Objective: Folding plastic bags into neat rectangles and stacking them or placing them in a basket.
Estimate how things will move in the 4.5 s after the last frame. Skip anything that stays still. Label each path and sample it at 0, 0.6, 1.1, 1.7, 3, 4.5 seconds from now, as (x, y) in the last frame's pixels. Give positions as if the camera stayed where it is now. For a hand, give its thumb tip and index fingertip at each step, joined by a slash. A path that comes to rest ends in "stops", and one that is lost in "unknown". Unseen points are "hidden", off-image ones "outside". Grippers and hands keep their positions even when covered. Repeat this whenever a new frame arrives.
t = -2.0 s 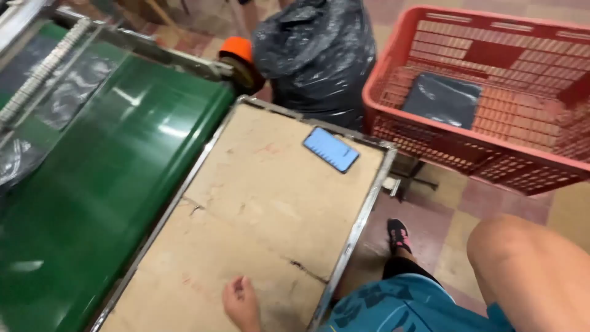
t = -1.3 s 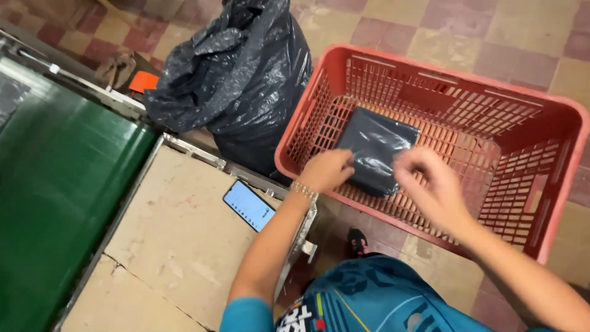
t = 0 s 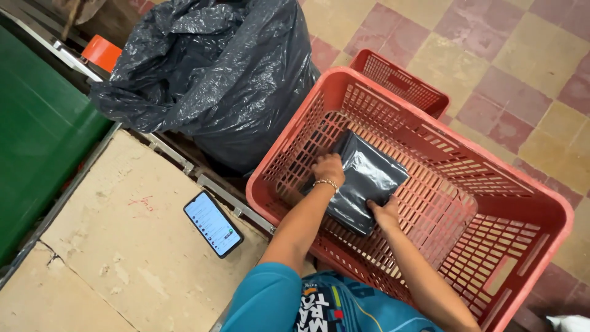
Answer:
stack of folded black plastic bags: (361, 183) (366, 183) (365, 185) (385, 196) (139, 324) (125, 325)
left hand: (339, 171)/(336, 160) (346, 165)/(335, 154) (351, 165)/(325, 146) (391, 183)/(387, 169) outside (130, 330)/(99, 323)
right hand: (368, 198)/(382, 193) (367, 197)/(383, 193) (375, 196)/(381, 189) (389, 191)/(384, 187) (126, 300)/(121, 298) (154, 308)/(147, 281)

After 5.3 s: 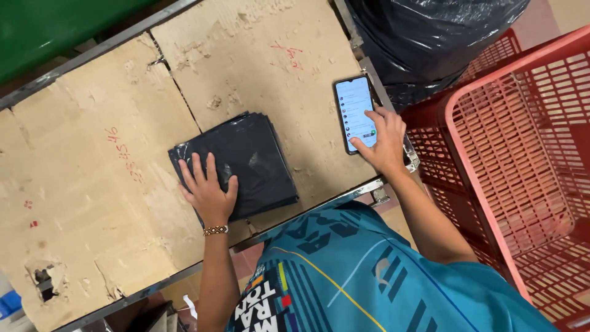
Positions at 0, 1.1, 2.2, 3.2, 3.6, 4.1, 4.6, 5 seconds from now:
left hand: (234, 174)/(212, 154) (233, 176)/(208, 155) (233, 180)/(207, 161) (234, 177)/(211, 157) (234, 177)/(211, 158) (233, 176)/(211, 157) (218, 193)/(192, 178) (215, 227)/(206, 224)
right hand: (349, 139)/(367, 112) (288, 201)/(283, 188) (354, 170)/(350, 159) (385, 136)/(374, 127) (385, 135)/(375, 125) (382, 133)/(378, 122) (291, 192)/(290, 179) (289, 188)/(295, 181)

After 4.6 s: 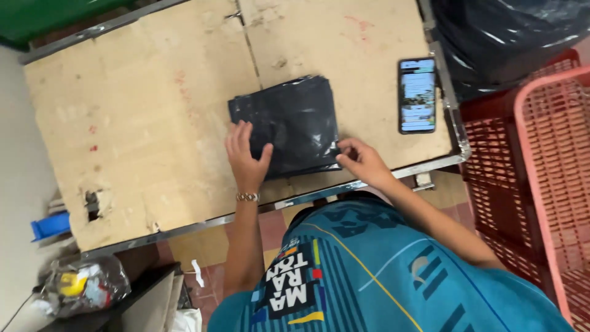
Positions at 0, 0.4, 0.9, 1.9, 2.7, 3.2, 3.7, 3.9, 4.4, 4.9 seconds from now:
stack of folded black plastic bags: (286, 127) (284, 129) (282, 136) (281, 138) (287, 139) (450, 194) outside outside outside (268, 173)
left hand: (271, 144)/(251, 124) (259, 178)/(252, 174) (257, 182)/(252, 177) (253, 180)/(248, 174) (267, 131)/(240, 117) (420, 192)/(428, 164) (388, 123)/(388, 113) (566, 102)/(588, 88) outside (151, 118)/(184, 84)
right hand: (339, 157)/(339, 146) (336, 155)/(342, 149) (332, 160)/(344, 153) (316, 138)/(325, 138) (318, 150)/(337, 117) (469, 192)/(491, 152) outside outside outside (298, 242)/(282, 241)

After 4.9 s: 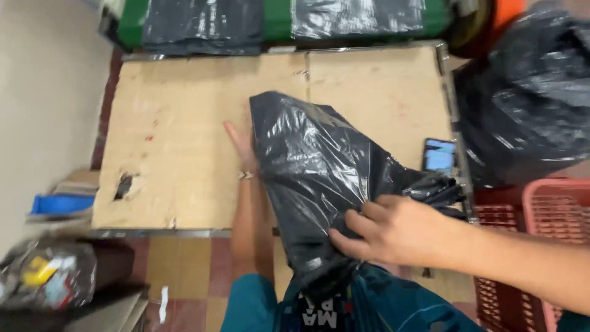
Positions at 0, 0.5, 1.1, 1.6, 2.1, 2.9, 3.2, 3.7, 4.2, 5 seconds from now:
stack of folded black plastic bags: (323, 184) (287, 214) (292, 197) (301, 207) outside (544, 265) stops
black plastic bag: (203, 23) (203, 23) (203, 23) (203, 23) (203, 23) (203, 23) (203, 23) (133, 117) (129, 128) (134, 115)
left hand: (228, 123)/(262, 105) (298, 201)/(314, 214) (265, 227)/(253, 228) (272, 246)/(273, 248) (533, 228)/(523, 206) (261, 217)/(258, 212) (190, 206)/(188, 199) (162, 254)/(166, 249) (221, 210)/(228, 207) (75, 124)/(111, 125)
right hand: (349, 237)/(336, 234) (306, 257)/(303, 255) (282, 189)/(267, 165) (298, 196)/(291, 175) outside (527, 260)/(527, 238) (291, 147)/(300, 143) (222, 155)/(222, 145) (211, 143)/(213, 141) (264, 100)/(257, 90)

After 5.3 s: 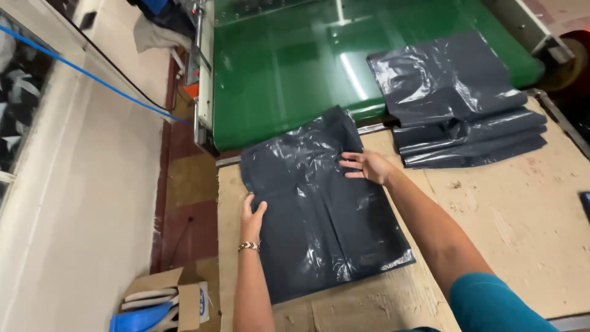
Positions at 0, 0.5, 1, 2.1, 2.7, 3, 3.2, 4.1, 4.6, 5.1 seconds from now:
black plastic bag: (323, 207) (315, 210) (324, 220) (328, 218) (327, 226) (328, 251) (332, 254) (330, 275) (313, 278) (283, 285)
left hand: (264, 200)/(251, 194) (282, 288)/(270, 286) (341, 270)/(330, 249) (306, 201)/(301, 190) (253, 201)/(289, 201) (244, 226)/(262, 226) (264, 237)/(249, 233) outside (275, 279)/(270, 276) (397, 174)/(386, 170)
right hand: (357, 160)/(349, 148) (399, 254)/(407, 254) (404, 274)/(408, 251) (343, 157)/(357, 144) (367, 189)/(363, 173) (388, 250)/(387, 247) (402, 234)/(391, 233) outside/(325, 324) (413, 278)/(402, 275) (531, 142)/(546, 133)

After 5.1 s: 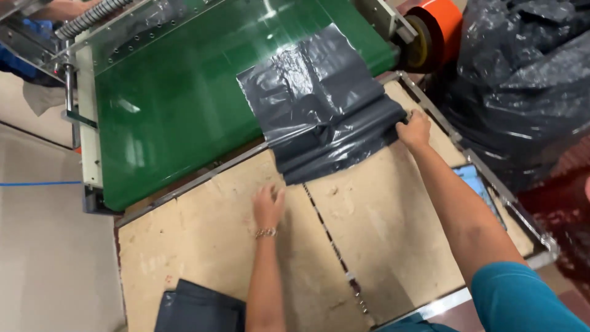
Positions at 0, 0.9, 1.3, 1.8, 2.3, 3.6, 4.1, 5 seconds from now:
black plastic bag: (321, 106) (325, 140) (348, 204) outside (341, 217) (344, 256) (350, 268) (392, 278)
left hand: (279, 191)/(271, 187) (297, 213)/(304, 211) (305, 272)/(312, 277) outside (275, 213)/(272, 206) (273, 242)/(261, 234) outside (366, 257)/(355, 254)
right hand: (398, 125)/(411, 112) (360, 132)/(365, 132) (436, 265)/(449, 255) outside (379, 158)/(387, 160) (420, 288)/(410, 283) outside/(334, 310) (422, 288)/(427, 282)

